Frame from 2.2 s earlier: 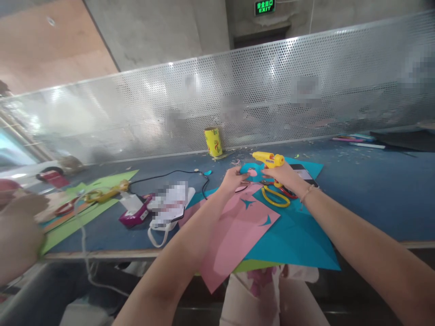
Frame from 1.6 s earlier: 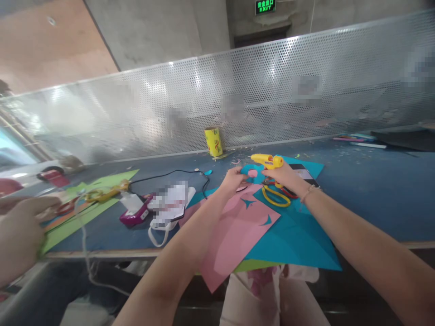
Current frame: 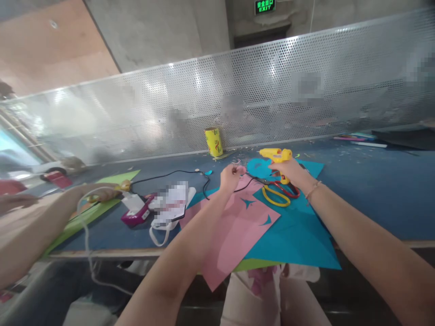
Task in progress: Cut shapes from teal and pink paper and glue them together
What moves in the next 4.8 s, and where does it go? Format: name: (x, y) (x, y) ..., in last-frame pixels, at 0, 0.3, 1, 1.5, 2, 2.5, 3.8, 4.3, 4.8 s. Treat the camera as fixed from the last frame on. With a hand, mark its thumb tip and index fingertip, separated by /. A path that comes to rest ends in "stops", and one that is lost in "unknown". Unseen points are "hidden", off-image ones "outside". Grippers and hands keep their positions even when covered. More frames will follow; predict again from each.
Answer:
yellow hot glue gun: (278, 156) (273, 160) (271, 162) (271, 161) (270, 161) (270, 162) hidden (266, 164) (264, 163)
teal paper ring: (259, 168) (251, 183) stops
left hand: (243, 170)/(242, 173) (241, 169)/(239, 168) (240, 166)/(242, 168) (241, 166)/(243, 169) (241, 166)/(243, 168) (236, 167)/(240, 169) (238, 168)/(237, 166) stops
right hand: (269, 168)/(271, 164) (266, 171)/(267, 168) (265, 173)/(270, 177) (267, 174)/(271, 175) (267, 174)/(270, 175) (262, 174)/(268, 177) unknown

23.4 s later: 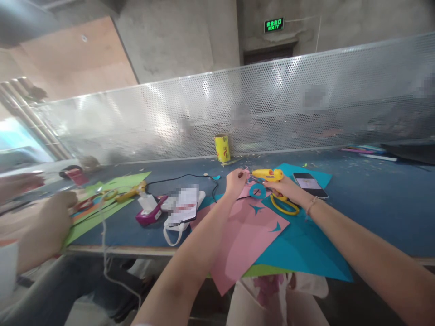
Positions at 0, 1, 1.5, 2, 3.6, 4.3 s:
yellow hot glue gun: (271, 175) (274, 173) (282, 168) (293, 167) (276, 173) (275, 174)
right hand: (264, 185)/(271, 189) (265, 183)/(272, 185) (271, 176)/(277, 179) (280, 172)/(282, 173) (273, 185)/(278, 187) (271, 185)/(276, 187)

